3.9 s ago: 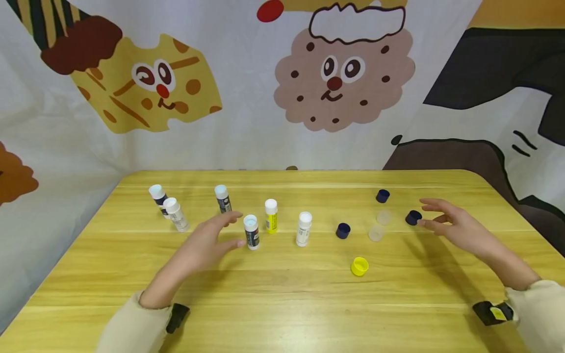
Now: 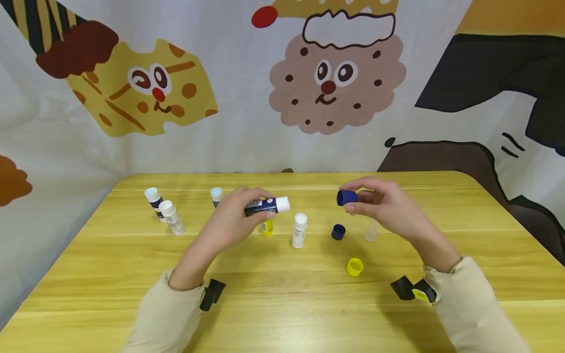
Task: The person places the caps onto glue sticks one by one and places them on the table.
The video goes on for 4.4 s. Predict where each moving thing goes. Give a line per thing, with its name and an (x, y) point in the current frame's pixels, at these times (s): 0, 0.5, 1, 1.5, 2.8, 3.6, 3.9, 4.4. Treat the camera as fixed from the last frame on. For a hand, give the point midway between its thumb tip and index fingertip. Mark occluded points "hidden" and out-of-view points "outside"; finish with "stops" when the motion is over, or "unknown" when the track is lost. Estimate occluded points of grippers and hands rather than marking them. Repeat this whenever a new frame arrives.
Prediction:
navy blue glue stick: (263, 207) (280, 205) (282, 207) (281, 208) (285, 211) stops
navy blue cap: (347, 198) (317, 203) (316, 205) (314, 206) (311, 210) (312, 211) (312, 209) (312, 206)
left hand: (274, 208) (291, 207) (293, 208) (293, 209) (297, 212) (298, 214) (298, 212) (298, 209)
right hand: (344, 199) (317, 206) (314, 209) (313, 209) (311, 213) (313, 215) (313, 214) (314, 211)

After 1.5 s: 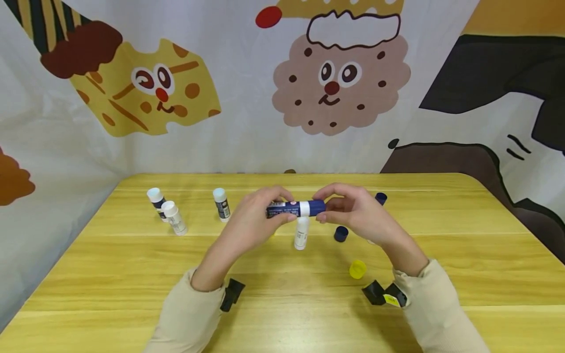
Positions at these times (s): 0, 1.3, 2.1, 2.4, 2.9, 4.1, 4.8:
navy blue glue stick: (284, 209) (289, 212) (290, 213) (289, 211) (290, 210) (327, 192) (331, 182)
navy blue cap: (317, 208) (314, 211) (315, 212) (316, 210) (316, 207) (353, 186) (351, 173)
left hand: (296, 210) (300, 214) (301, 216) (301, 214) (301, 210) (285, 204) (267, 209)
right hand: (316, 210) (314, 215) (316, 217) (316, 215) (317, 212) (354, 189) (352, 176)

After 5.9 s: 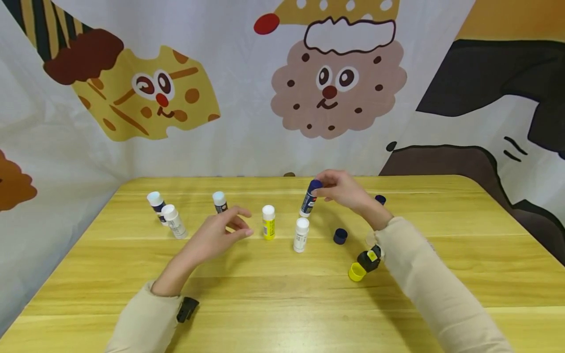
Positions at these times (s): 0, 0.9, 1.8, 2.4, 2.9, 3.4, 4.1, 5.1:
left hand: (252, 224) (250, 228) (249, 230) (253, 229) (255, 227) (268, 232) (294, 233) (303, 232)
right hand: (313, 188) (304, 194) (315, 189) (338, 188) (354, 190) (367, 197) (383, 207) (388, 219)

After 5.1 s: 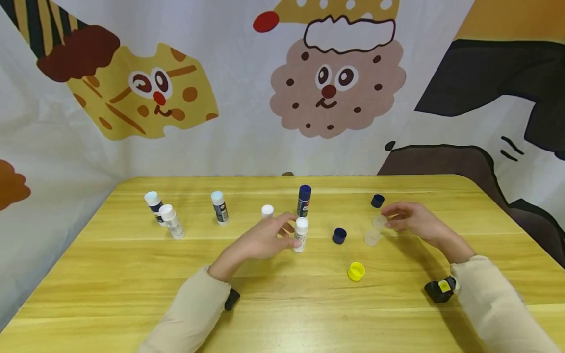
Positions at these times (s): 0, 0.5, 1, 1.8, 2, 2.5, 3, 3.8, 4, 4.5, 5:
white glue stick: (300, 234) (300, 234) (300, 235) (298, 234) (298, 235) (296, 233) (291, 229) (282, 214) stops
translucent cap: (380, 223) (380, 223) (379, 222) (381, 221) (382, 218) (380, 209) (372, 206) (352, 206) (346, 209) (333, 211) (319, 218)
left hand: (303, 232) (306, 233) (305, 232) (303, 231) (303, 232) (303, 231) (301, 225) (292, 215) (290, 214) (291, 217) (293, 219)
right hand: (386, 218) (384, 219) (384, 219) (384, 218) (385, 215) (382, 208) (373, 204) (354, 208) (348, 212) (333, 214) (318, 220)

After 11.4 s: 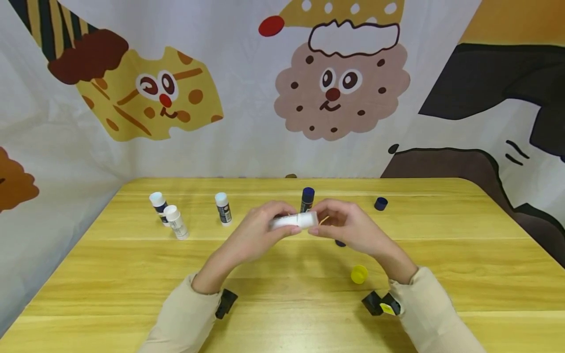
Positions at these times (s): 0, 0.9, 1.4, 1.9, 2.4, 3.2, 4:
white glue stick: (291, 222) (297, 228) (305, 227) (313, 222) (318, 221) (323, 216) (322, 211)
translucent cap: (309, 220) (311, 218) (318, 213) (324, 209) (328, 207) (331, 203) (327, 198)
left hand: (300, 224) (303, 227) (297, 224) (295, 222) (294, 222) (285, 219) (274, 219)
right hand: (311, 225) (311, 222) (317, 218) (323, 213) (327, 211) (331, 207) (326, 201)

